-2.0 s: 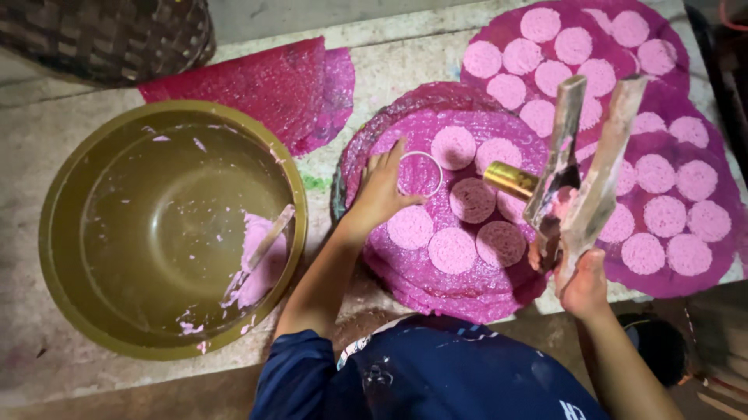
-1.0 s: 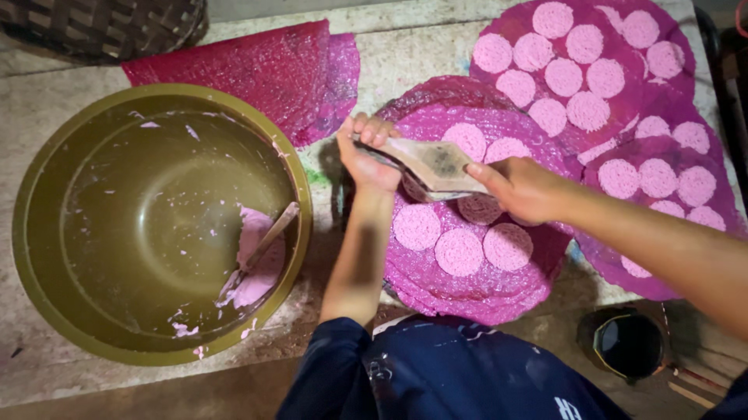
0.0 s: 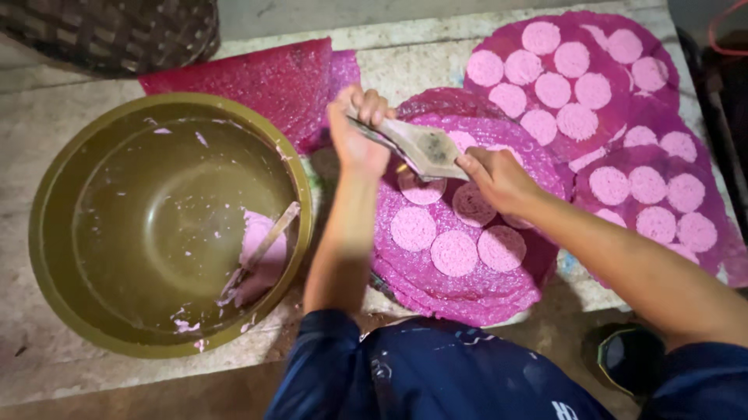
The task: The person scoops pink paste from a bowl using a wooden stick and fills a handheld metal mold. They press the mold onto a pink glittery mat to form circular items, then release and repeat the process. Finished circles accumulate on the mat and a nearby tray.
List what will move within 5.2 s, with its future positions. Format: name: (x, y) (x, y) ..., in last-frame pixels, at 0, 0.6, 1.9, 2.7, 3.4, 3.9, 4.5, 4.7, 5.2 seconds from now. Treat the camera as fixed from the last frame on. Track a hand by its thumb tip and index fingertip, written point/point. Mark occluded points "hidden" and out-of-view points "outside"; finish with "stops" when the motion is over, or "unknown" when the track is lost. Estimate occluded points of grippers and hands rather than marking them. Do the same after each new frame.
handheld metal press mold: (428, 152) outside (116, 354) (59, 369) (146, 340) (72, 308) (139, 297) (127, 326) (69, 330)
wooden stick: (268, 241) (268, 241) (216, 238) (257, 306) (230, 328) (210, 304) (226, 264) (227, 280) (257, 306)
left hand: (341, 87)/(356, 101) outside/(399, 378) (115, 334)/(80, 326) (73, 342)/(6, 336) (148, 345)/(140, 312) (109, 306)/(38, 289) (139, 293)/(75, 266) (151, 318)/(96, 289) (131, 347)/(101, 328)
right hand: (458, 150)/(466, 164) outside/(389, 386) (252, 235)/(259, 234) (270, 300)/(278, 297) (202, 364)/(172, 351) (238, 329)/(218, 303) (216, 285)/(241, 286) (166, 349)/(145, 321) (211, 310)/(240, 299)

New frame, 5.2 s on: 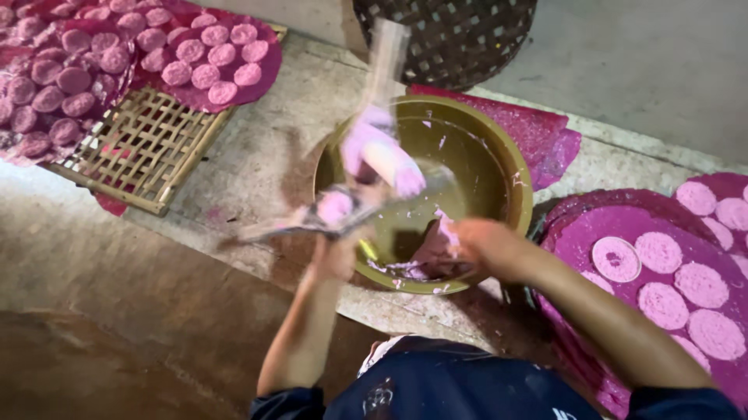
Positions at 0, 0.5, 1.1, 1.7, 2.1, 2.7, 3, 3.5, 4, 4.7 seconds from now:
handheld metal press mold: (348, 196) (533, 278) (660, 280) (666, 215) (665, 211) (688, 231) outside (705, 210) (526, 128) (516, 144)
white plastic ring: (616, 259) (616, 259) (616, 259) (616, 259) (616, 259) (616, 259) (598, 231) (535, 270) (478, 301) (474, 296)
wooden stick: (442, 259) (460, 225) stops
pink glittery mat with paste circles: (654, 297) (654, 297) (654, 297) (654, 297) (654, 297) (654, 297) (654, 297) (654, 297) (654, 297) (652, 281)
left hand: (369, 230)/(366, 205) (512, 303)/(514, 279) (633, 319)/(648, 278) (604, 130)/(617, 143) (606, 127)/(619, 140) (574, 225)/(579, 198) (595, 259)/(601, 197) (518, 297)/(527, 230) (478, 324)/(475, 272) (568, 251)/(574, 219)
right hand: (440, 232)/(450, 240) (654, 277)/(642, 233) (707, 315)/(698, 244) (692, 254)/(668, 294) (682, 246)/(655, 271) (699, 267)/(654, 266) outside/(702, 293) (682, 243)/(653, 243) (530, 153)/(535, 146) (739, 300)/outside

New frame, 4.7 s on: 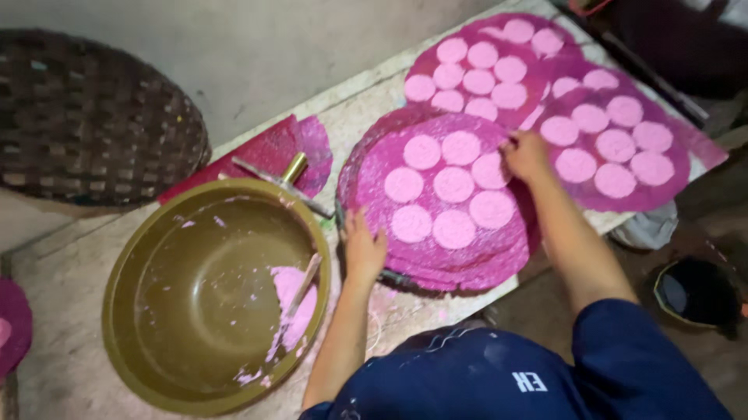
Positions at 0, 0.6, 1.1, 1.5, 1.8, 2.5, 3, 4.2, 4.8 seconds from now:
handheld metal press mold: (284, 187) (284, 187) (284, 187) (284, 187) (284, 187) (284, 187) (280, 180) (375, 215) (372, 208)
white plastic ring: (365, 331) (365, 331) (365, 331) (365, 331) (365, 331) (365, 331) (345, 353) (379, 240) (379, 240)
pink glittery mat with paste circles: (448, 189) (429, 195) (439, 173) (568, 159) (590, 164) (593, 153) stops
left hand: (383, 227)/(363, 203) (353, 217)/(356, 204) (375, 185)/(371, 164) (505, 141)/(510, 119) (520, 134)/(526, 117) (338, 368)/(317, 366) (340, 356)/(335, 354) (284, 224)/(306, 219) (289, 213)/(308, 214)
right hand: (502, 145)/(506, 135) (486, 144)/(490, 135) (500, 128)/(496, 129) (680, 114)/(676, 112) (698, 131)/(698, 129) (304, 214)/(296, 202) (291, 178)/(293, 173) (415, 197)/(445, 223) (404, 200)/(415, 203)

